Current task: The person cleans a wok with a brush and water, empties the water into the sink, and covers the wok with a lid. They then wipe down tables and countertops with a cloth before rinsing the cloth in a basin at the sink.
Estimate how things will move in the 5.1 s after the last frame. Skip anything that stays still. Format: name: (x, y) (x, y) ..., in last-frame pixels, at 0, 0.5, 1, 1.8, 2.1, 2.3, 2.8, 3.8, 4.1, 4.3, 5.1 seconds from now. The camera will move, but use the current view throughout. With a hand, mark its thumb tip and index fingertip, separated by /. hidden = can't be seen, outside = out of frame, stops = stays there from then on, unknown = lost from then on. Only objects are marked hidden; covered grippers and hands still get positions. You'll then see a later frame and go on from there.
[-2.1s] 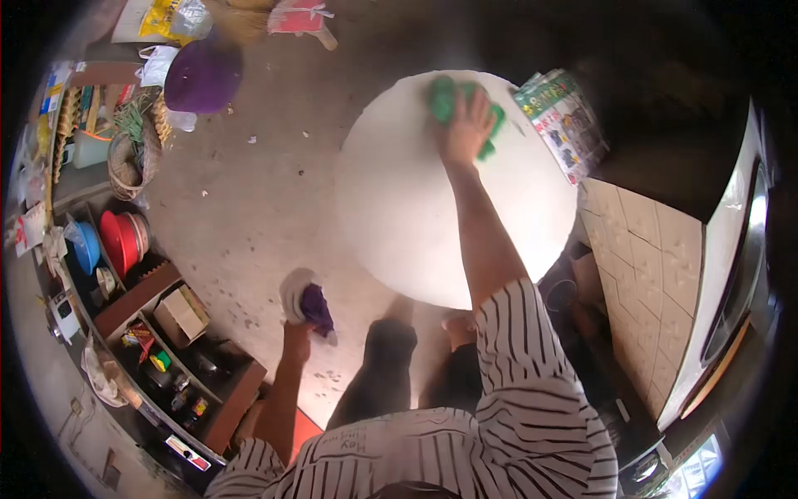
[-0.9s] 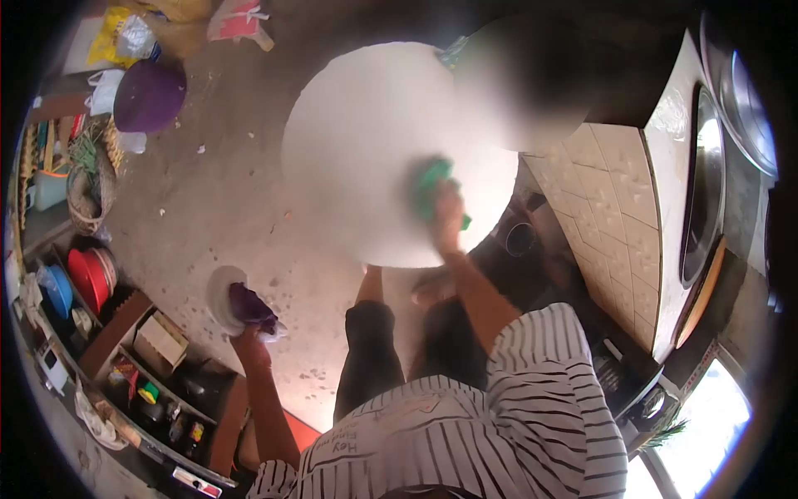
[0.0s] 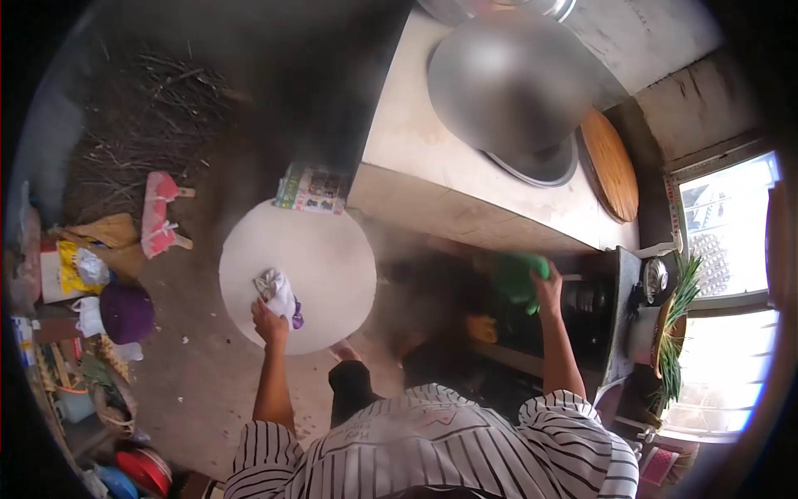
green cleaning cloth: (520, 279) (425, 132) (417, 41) (476, 171) (562, 206) (578, 193) (599, 219) (622, 245) (620, 241) (599, 230) (551, 217)
left hand: (283, 319)/(259, 299) (298, 385)/(298, 384) (371, 431)/(369, 429) (288, 332)/(287, 333) (326, 385)/(327, 388) (348, 360)/(350, 361) (357, 353)/(356, 350) (373, 312)/(372, 312) (402, 299)/(400, 300) (390, 278)/(392, 282) (313, 367)/(315, 369)
right hand: (529, 272)/(532, 263) (402, 153)/(417, 120) (390, 36)/(418, 32) (467, 194)/(471, 175) (555, 216)/(560, 202) (572, 198)/(577, 185) (595, 219)/(602, 224) (617, 243)/(621, 243) (611, 239)/(617, 236) (588, 226)/(594, 224) (554, 225)/(559, 205)

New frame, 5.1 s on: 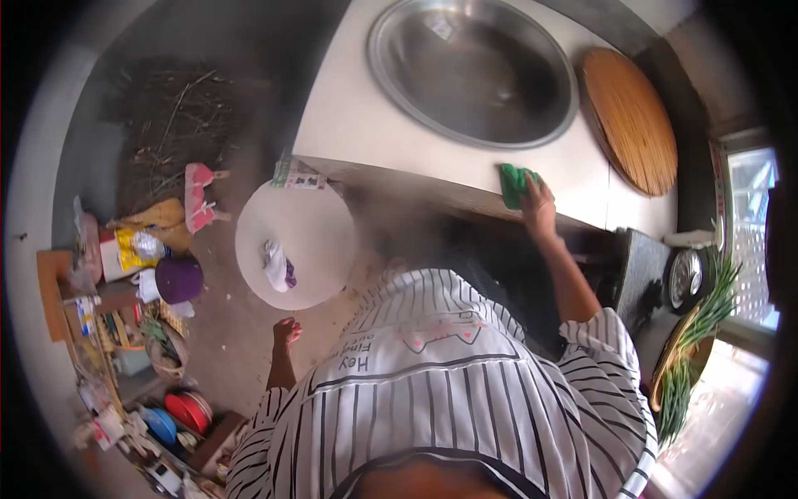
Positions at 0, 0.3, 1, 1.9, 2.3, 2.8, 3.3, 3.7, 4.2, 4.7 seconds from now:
green cleaning cloth: (519, 186) (425, 164) (393, 138) (611, 158) (589, 35) (563, 33) outside outside outside outside
domed steel wok lid: outside outside outside outside outside outside outside outside (113, 172) (139, 270)
left hand: (293, 319)/(295, 321) (307, 338)/(308, 337) (310, 343)/(312, 344) outside outside outside outside (137, 51)/(140, 57) (91, 263)/(96, 267) (136, 353)/(140, 353)
right hand: (524, 195)/(528, 172) (422, 170)/(420, 143) (409, 167)/(387, 148) (615, 154)/(621, 146) (588, 33)/(598, 29) (558, 29)/(569, 26) outside outside outside outside

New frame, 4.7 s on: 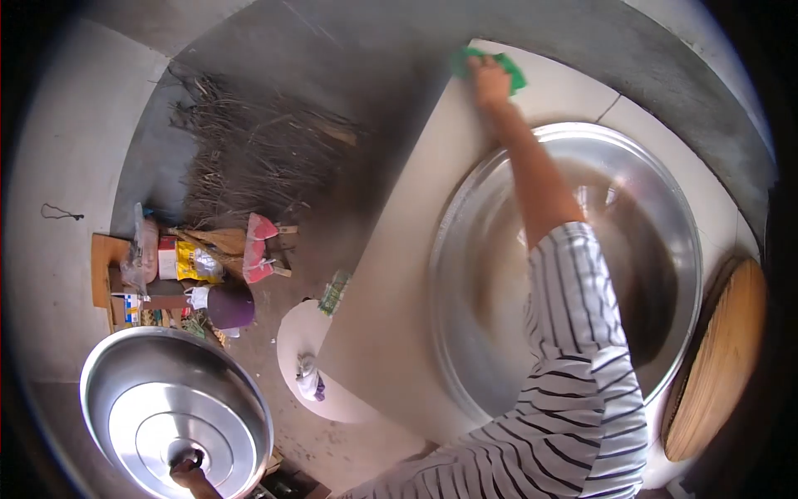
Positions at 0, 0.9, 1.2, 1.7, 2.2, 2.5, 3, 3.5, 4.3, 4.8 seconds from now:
green cleaning cloth: (491, 70) (512, 88) (434, 141) (366, 364) outside (619, 468) (617, 492) (645, 447) (597, 498) (432, 405)
domed steel wok lid: (177, 418) (193, 395) (181, 385) (173, 379) (236, 444) (431, 372) (560, 328) (563, 304) (520, 369) (540, 334)
left hand: (175, 456)/(178, 458) (182, 450)/(188, 457) (169, 439)/(177, 449) (154, 424)/(165, 435) (140, 407)/(151, 420) (288, 288)/(289, 302) (596, 204)/(589, 212) (600, 172)/(594, 182) (535, 282)/(515, 259) (299, 427)/(297, 425)
right hand: (474, 77)/(473, 60) (500, 88)/(508, 87) (424, 152)/(424, 143) (388, 376)/(379, 381) (584, 498)/(581, 494) (596, 467)/(620, 461) (607, 497)/(626, 492) (628, 458)/(651, 452) outside/(614, 495) (413, 416)/(412, 403)

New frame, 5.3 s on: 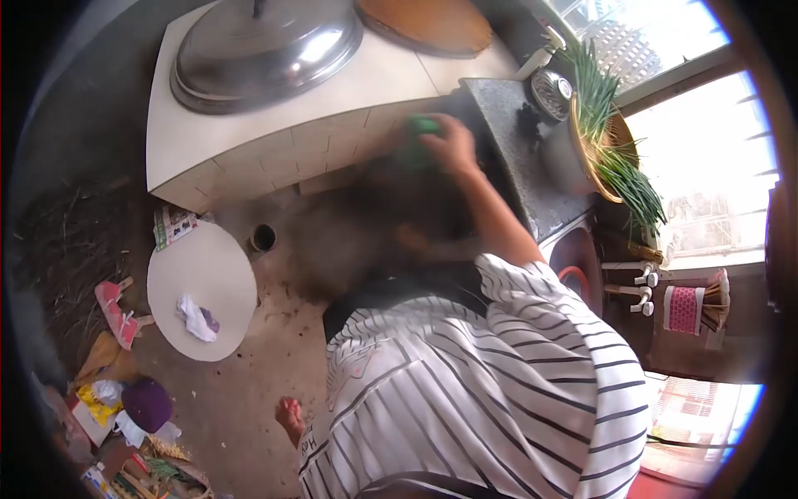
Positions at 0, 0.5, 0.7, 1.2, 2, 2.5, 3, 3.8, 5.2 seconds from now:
green cleaning cloth: (423, 138) (480, 89) (472, 85) (543, 230) (447, 285) (428, 272) (395, 216) (338, 196) (562, 229)
long-handled metal ladle: hidden hidden hidden (584, 309) (574, 312) (589, 323) (586, 261) (472, 25) (493, 50)
left hand: (278, 397)/(283, 396) (279, 381)/(281, 382) (251, 344)/(253, 345) (273, 320)/(273, 319) (442, 269)/(452, 270) (418, 255)/(433, 255) (381, 199)/(397, 200) (321, 184)/(337, 183) (551, 235)/(554, 229)
right hand: (427, 138)/(431, 117) (482, 88)/(490, 77) (477, 93)/(477, 78) (543, 242)/(553, 226) (564, 356)/(576, 355) (574, 369)/(561, 373) (559, 352)/(555, 356) (464, 73)/(467, 68) (575, 353)/(577, 349)

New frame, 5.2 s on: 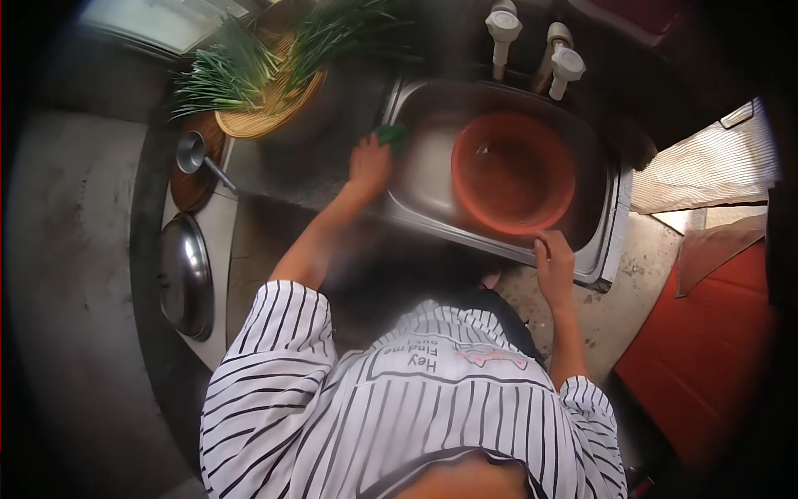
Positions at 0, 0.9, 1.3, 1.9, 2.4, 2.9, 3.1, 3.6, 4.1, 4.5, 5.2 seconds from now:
green cleaning cloth: (389, 138) (413, 195) (480, 163) (551, 133) (529, 141) (485, 150) (519, 157) (461, 144) (522, 153) (519, 156) (529, 158)
white tap knob: (567, 64) (567, 64) (567, 64) (561, 58) (547, 58) stops
left hand: (387, 159)/(382, 152) (425, 184)/(413, 185) (448, 138)/(476, 134) (520, 112)/(540, 108) (485, 122)/(504, 121) (507, 138)/(523, 147) (518, 139)/(531, 142) (479, 133)/(490, 134) (509, 141)/(509, 152) (512, 126)/(514, 117) (510, 150)/(519, 155)
right hand: (542, 243)/(540, 235) (582, 268)/(582, 261) (566, 38)/(593, 22) (570, 91)/(578, 55) (560, 143)/(560, 132) (476, 157)/(491, 144) (537, 140)/(548, 141) (459, 162)/(469, 140) (539, 132)/(536, 131) (543, 144)/(532, 141) (506, 140)/(520, 135)

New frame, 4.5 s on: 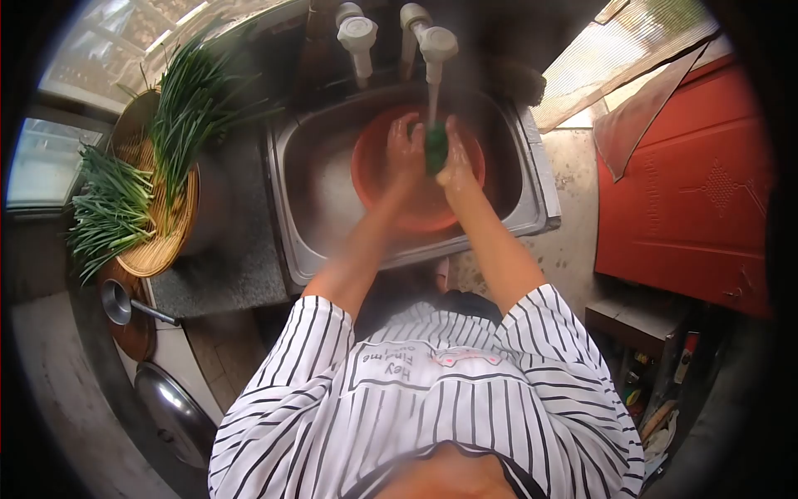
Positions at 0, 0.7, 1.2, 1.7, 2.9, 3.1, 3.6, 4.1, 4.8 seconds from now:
green cleaning cloth: (435, 148) (442, 145) (428, 153) (445, 154) (443, 150) (493, 175) (612, 345) (599, 407) (616, 389)
left hand: (417, 124)/(413, 113) (416, 144)/(425, 144) (410, 138)/(425, 133) (417, 153)/(428, 148) (424, 136)/(425, 141) (477, 169)/(494, 168) (629, 343)/(630, 348) (616, 393)/(616, 388) (625, 373)/(635, 366)
right hand: (451, 125)/(440, 128) (420, 140)/(429, 129) (442, 65)/(412, 40) (455, 132)/(439, 126) (444, 119)/(439, 121) (532, 149)/(513, 134) (603, 368)/(617, 354) (609, 419)/(609, 411) (598, 414)/(609, 420)

